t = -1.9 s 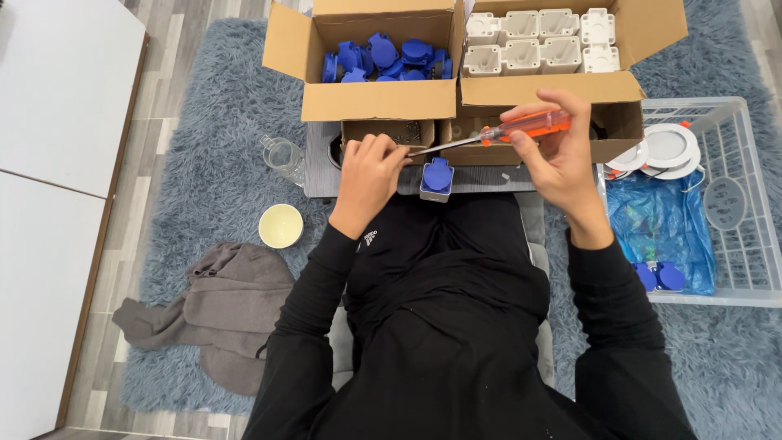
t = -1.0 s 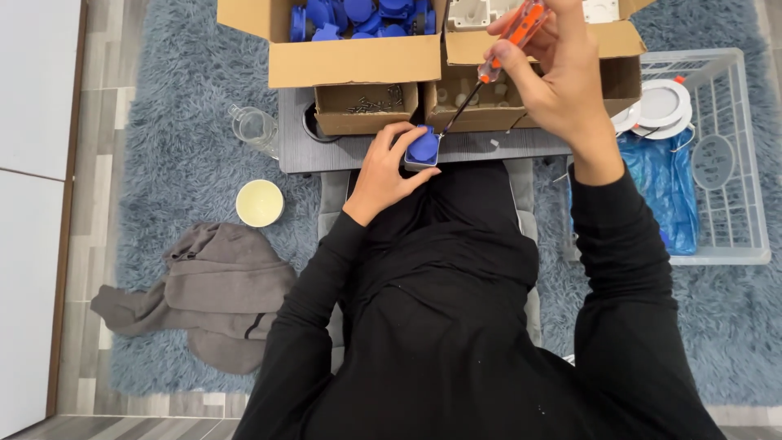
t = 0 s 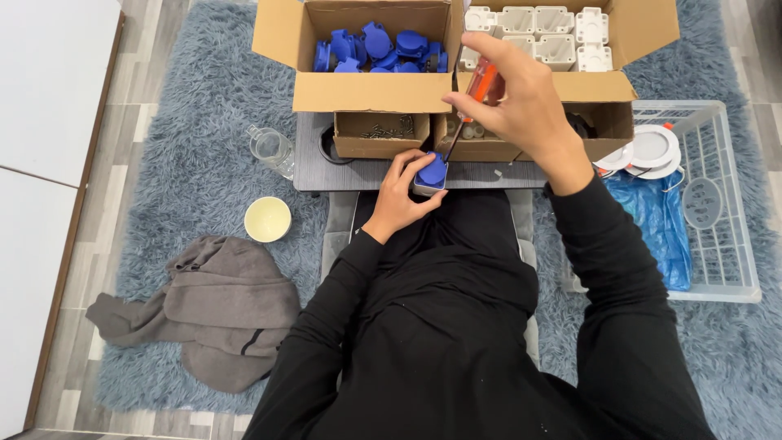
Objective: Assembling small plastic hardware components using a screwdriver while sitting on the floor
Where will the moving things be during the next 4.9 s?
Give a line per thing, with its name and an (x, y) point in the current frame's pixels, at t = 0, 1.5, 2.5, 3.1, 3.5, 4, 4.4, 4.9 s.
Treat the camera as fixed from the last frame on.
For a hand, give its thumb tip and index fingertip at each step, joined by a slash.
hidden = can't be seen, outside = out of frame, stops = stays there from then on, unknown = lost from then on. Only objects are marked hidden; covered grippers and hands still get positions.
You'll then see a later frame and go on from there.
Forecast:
right hand: (448, 97)/(465, 39) (444, 94)/(455, 46) (468, 111)/(450, 39) (445, 105)/(457, 45) (459, 118)/(448, 59) (474, 121)/(448, 53) (446, 107)/(459, 56) (478, 98)/(494, 48)

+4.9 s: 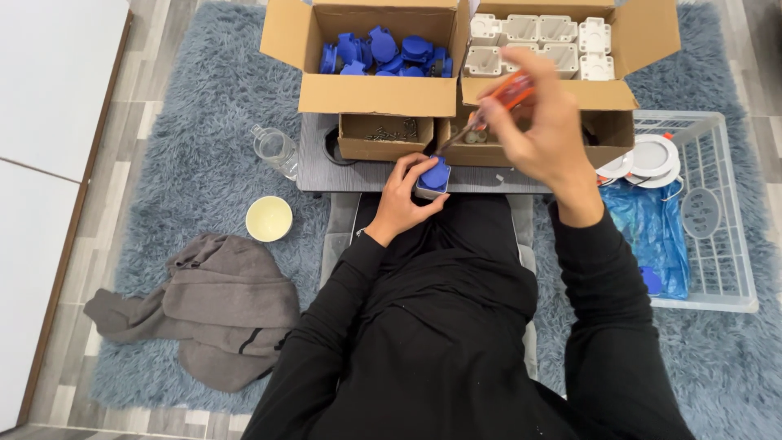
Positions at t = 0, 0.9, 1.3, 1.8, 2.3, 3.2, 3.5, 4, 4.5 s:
orange-handled screwdriver: (489, 110) (449, 124) (487, 121) (489, 123) (503, 124) (546, 118) (521, 117) (496, 112) (486, 115)
small metal screw: hidden hidden (393, 123) (396, 125) (394, 121) (463, 175) (457, 174) stops
left hand: (444, 196)/(435, 161) (452, 193)/(429, 155) (402, 133)/(384, 110) (395, 127)/(398, 118) (394, 126)/(393, 121) (444, 194)/(441, 165) stops
right hand: (483, 103)/(500, 54) (448, 125)/(466, 109) (511, 117)/(532, 105) (521, 119)/(542, 107) (551, 120)/(569, 109) (564, 101)/(612, 59) (532, 103)/(564, 57) (501, 114)/(513, 55) (464, 113)/(486, 53)

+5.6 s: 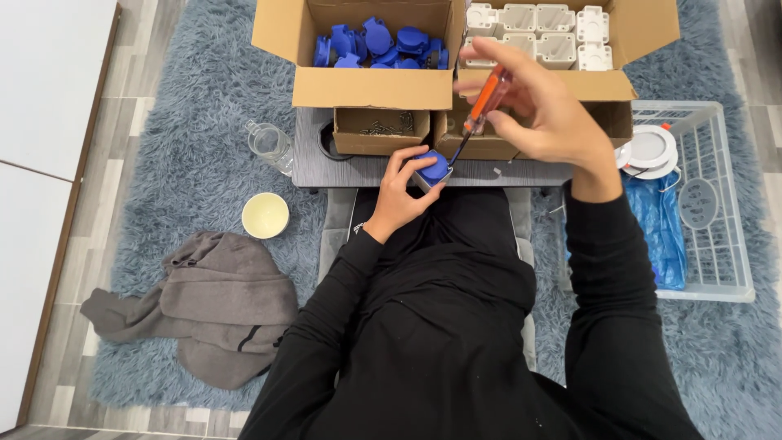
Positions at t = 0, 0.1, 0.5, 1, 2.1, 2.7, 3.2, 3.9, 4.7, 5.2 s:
right hand: (495, 119)/(476, 45) (491, 120)/(479, 46) (452, 102)/(474, 50) (473, 117)/(469, 55) (451, 108)/(465, 56) (448, 112)/(466, 61) (483, 130)/(464, 65) (489, 128)/(465, 57) (477, 129)/(463, 64) (471, 102)/(489, 51)

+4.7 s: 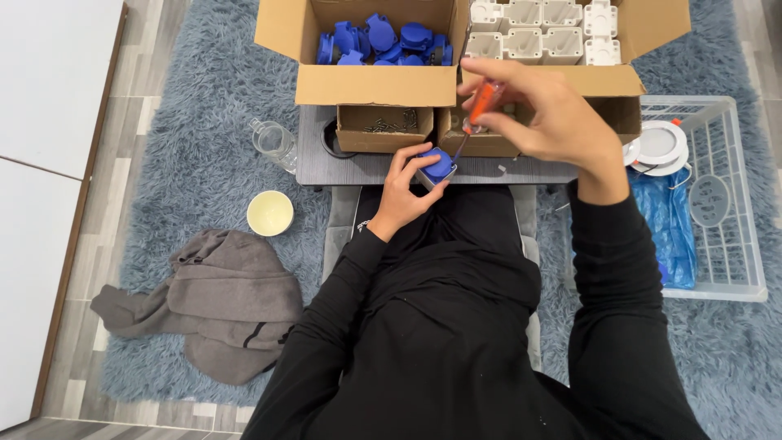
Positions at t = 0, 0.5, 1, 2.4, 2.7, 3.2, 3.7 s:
orange-handled screwdriver: (477, 114) (486, 112) (451, 108) (486, 110) (490, 115) (497, 119) (507, 129)
small metal screw: hidden hidden hidden (389, 121) (391, 124) (391, 130) (409, 152)
left hand: (444, 184)/(438, 159) (443, 184)/(437, 159) (446, 184)/(440, 158) (400, 131)/(391, 107) (392, 125)/(394, 117) (392, 128)/(392, 124) (413, 156)/(416, 143)
right hand: (481, 126)/(465, 60) (474, 99)/(492, 47) (454, 109)/(478, 84) (506, 102)/(535, 85) (516, 102)/(547, 87) (526, 109)/(557, 94) (526, 122)/(565, 87)

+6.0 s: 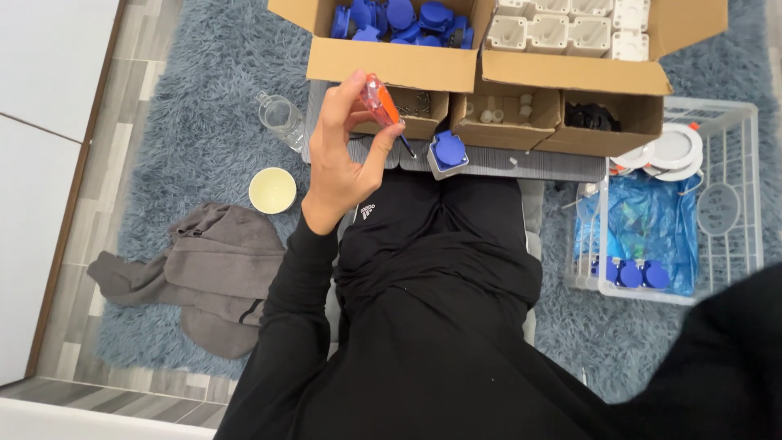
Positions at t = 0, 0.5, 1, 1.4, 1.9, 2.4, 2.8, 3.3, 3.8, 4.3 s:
orange-handled screwdriver: (386, 112) (387, 107) (389, 100) (392, 101) (395, 102) (400, 101) (417, 99) (435, 99) stops
small metal screw: (414, 156) (425, 156) (425, 150) (427, 155) (430, 154) (434, 154) (438, 152) hidden hidden hidden
left hand: (399, 129)/(361, 76) (398, 120)/(353, 65) (397, 111)/(360, 54) (400, 111)/(367, 53) (403, 110)/(367, 54) (408, 106)/(372, 51) (422, 104)/(395, 47) (437, 81)/(444, 44) (441, 83)/(442, 40) (454, 96)/(448, 43)

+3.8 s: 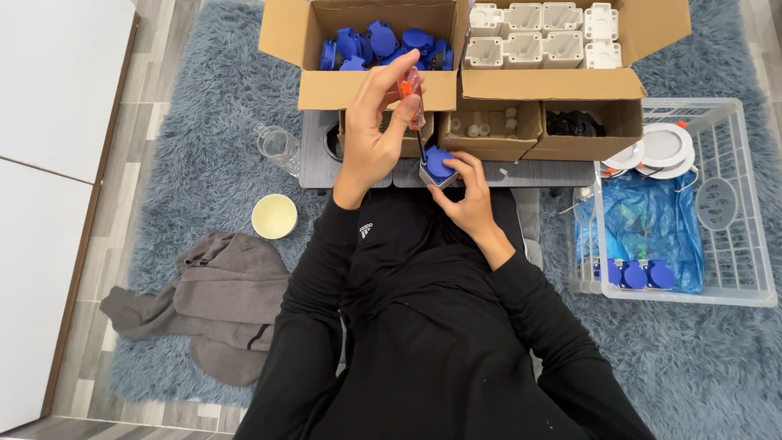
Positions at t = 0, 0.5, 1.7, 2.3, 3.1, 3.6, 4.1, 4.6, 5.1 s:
left hand: (420, 98)/(416, 59) (433, 109)/(422, 61) (419, 101)/(426, 63) (437, 109)/(429, 67) (423, 106)/(424, 63) stops

